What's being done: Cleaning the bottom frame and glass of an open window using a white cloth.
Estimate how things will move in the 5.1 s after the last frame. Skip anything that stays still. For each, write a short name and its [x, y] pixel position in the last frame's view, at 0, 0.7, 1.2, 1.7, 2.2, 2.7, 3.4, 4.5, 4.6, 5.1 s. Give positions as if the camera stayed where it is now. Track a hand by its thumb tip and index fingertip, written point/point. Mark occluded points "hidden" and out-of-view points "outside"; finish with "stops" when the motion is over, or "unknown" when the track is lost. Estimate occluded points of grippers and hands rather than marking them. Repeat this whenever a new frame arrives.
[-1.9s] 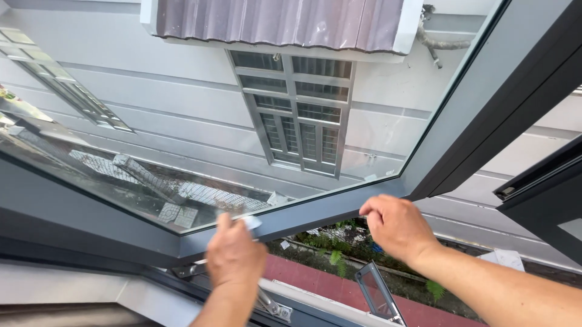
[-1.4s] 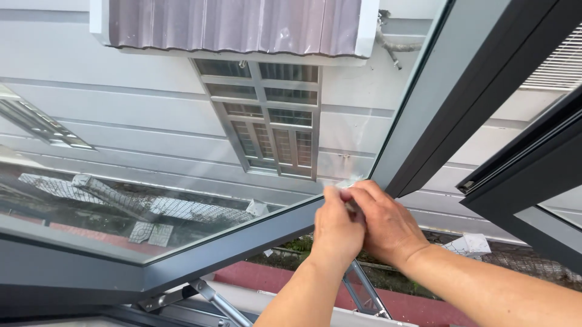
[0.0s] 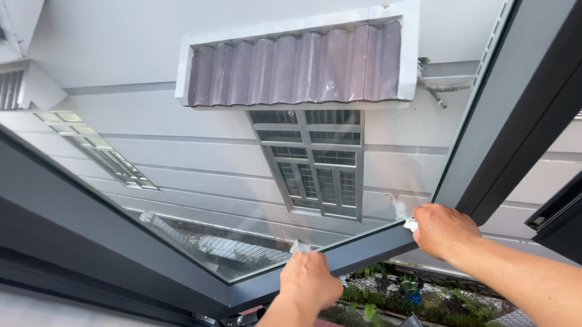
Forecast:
white cloth: [411, 224] [409, 231] [378, 257] [349, 270] [409, 234] [353, 261] [411, 230] [411, 229] [403, 233] [340, 257]
left hand: [324, 279]/[321, 277] [326, 287]/[325, 279] [329, 290]/[321, 284] [326, 290]/[326, 287] [322, 281]/[315, 285] [327, 284]/[316, 268] [330, 298]/[320, 277] [333, 298]/[327, 285] [331, 298]/[326, 284] [308, 289]/[306, 274]
right hand: [418, 231]/[421, 224] [416, 229]/[423, 230] [379, 256]/[379, 248] [353, 264]/[352, 258] [410, 233]/[421, 235] [354, 258]/[353, 252] [416, 228]/[426, 229] [416, 228]/[424, 233] [413, 234]/[417, 237] [347, 256]/[350, 259]

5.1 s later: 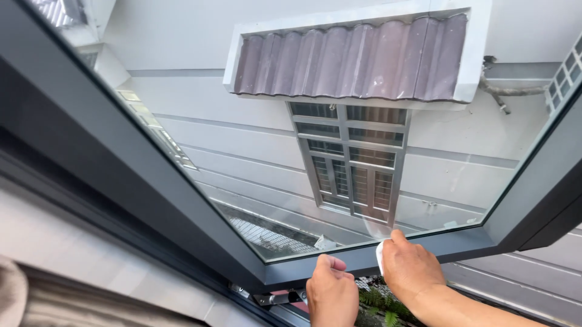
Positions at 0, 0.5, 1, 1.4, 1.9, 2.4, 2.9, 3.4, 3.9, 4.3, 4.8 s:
white cloth: [380, 256] [304, 241] outside outside [463, 139] [546, 21] outside [571, 55] [538, 33] outside [427, 96]
left hand: [345, 282]/[342, 268] [315, 243]/[293, 235] outside outside/[457, 5] [463, 164]/[461, 170] [559, 71]/[560, 53] outside outside [544, 82]/[552, 86] outside [420, 122]/[435, 120]
right hand: [389, 257]/[391, 260] [345, 256]/[326, 254] [395, 279]/[384, 274] [454, 222]/[439, 217] [468, 185]/[462, 199] [534, 141]/[523, 144] [523, 165]/[524, 178] outside [552, 95]/[563, 65] [529, 112]/[533, 96] [516, 116]/[528, 96]

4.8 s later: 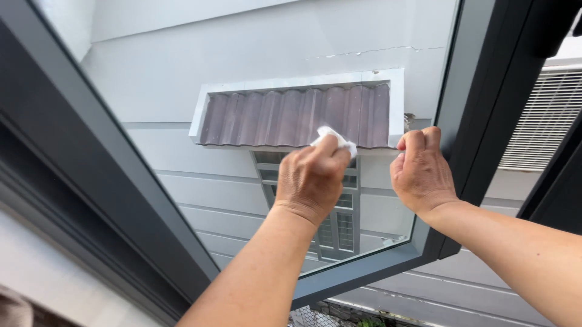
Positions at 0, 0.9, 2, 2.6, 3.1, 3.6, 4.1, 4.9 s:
white cloth: [336, 141] [210, 70] [196, 71] [247, 76] [308, 142] [321, 178] [352, 174] [321, 213]
left hand: [333, 159]/[343, 157] [227, 84]/[228, 76] [206, 80]/[211, 72] [256, 92]/[270, 88] [306, 168]/[311, 169] [320, 199]/[327, 200] [356, 184]/[360, 190] [317, 230]/[324, 231]
right hand: [402, 158]/[407, 144] [337, 190]/[332, 186] [324, 211]/[317, 213] [335, 195]/[328, 195] [347, 194]/[343, 193] [375, 185]/[367, 187] [388, 198]/[382, 200] [400, 219]/[393, 221]

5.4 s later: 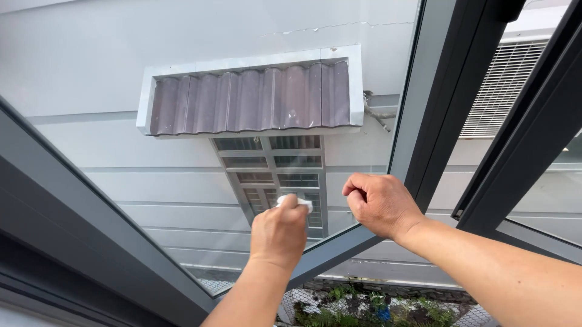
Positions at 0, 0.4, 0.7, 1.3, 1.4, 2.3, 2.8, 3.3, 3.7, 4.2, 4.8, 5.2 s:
white cloth: [296, 203] [228, 140] [239, 158] [288, 173] [287, 96] [357, 59] outside [375, 150] outside [325, 91] [197, 141] [185, 143]
left hand: [295, 214]/[303, 213] [240, 159]/[249, 147] [243, 165]/[251, 166] [287, 194]/[292, 195] [290, 119]/[303, 117] [364, 82]/[377, 78] [390, 6]/[402, 6] [378, 177]/[384, 175] [402, 24]/[413, 34] [324, 114]/[331, 120] [196, 157]/[208, 150] [191, 165]/[205, 153]
right hand: [355, 192]/[349, 196] [328, 210]/[322, 213] [313, 211]/[308, 214] [332, 202]/[327, 205] [338, 202]/[333, 206] [399, 202]/[393, 208] [415, 200]/[407, 205] [429, 206]/[421, 212] [419, 206]/[411, 212] [367, 199]/[360, 203] [304, 223]/[298, 227] [272, 217]/[266, 219]

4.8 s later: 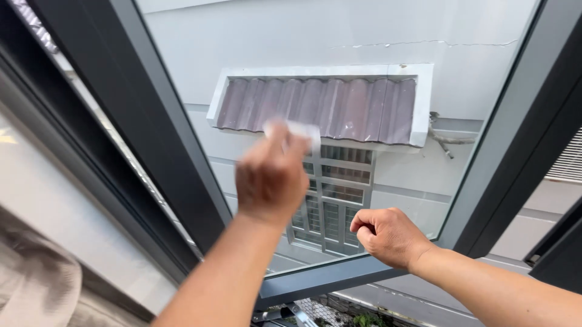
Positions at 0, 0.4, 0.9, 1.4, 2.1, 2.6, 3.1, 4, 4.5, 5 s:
white cloth: [295, 134] [285, 133] [308, 186] [291, 108] [201, 122] [229, 204] [188, 76] [248, 190] [228, 185] [210, 146]
left hand: [290, 147]/[302, 143] [284, 154]/[299, 145] [305, 193]/[314, 185] [266, 166]/[300, 158] [212, 212]/[240, 209] [217, 223]/[238, 219] [220, 225]/[237, 221] [227, 225]/[245, 221] [227, 225]/[244, 221] [221, 228]/[237, 225]
right hand: [364, 231]/[357, 234] [338, 217]/[330, 218] [315, 199]/[319, 185] [313, 114]/[303, 95] [204, 125]/[212, 113] [232, 205]/[231, 202] [198, 94]/[192, 95] [248, 193]/[251, 183] [233, 175]/[228, 176] unknown

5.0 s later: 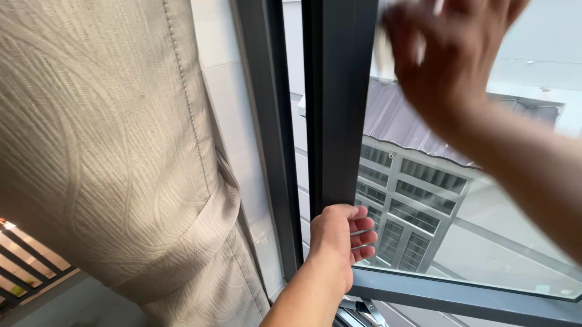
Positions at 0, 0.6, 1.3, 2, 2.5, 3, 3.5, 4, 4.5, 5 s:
white cloth: [379, 131] [383, 73] [398, 142] [436, 169] [432, 58] [383, 169] [379, 219] [393, 150] [418, 114] [394, 203]
left hand: [353, 210]/[365, 213] [345, 211]/[358, 214] [355, 217]/[365, 219] [372, 221]/[383, 224] [369, 220]/[379, 223] [355, 221]/[367, 223] [351, 220]/[363, 221] stops

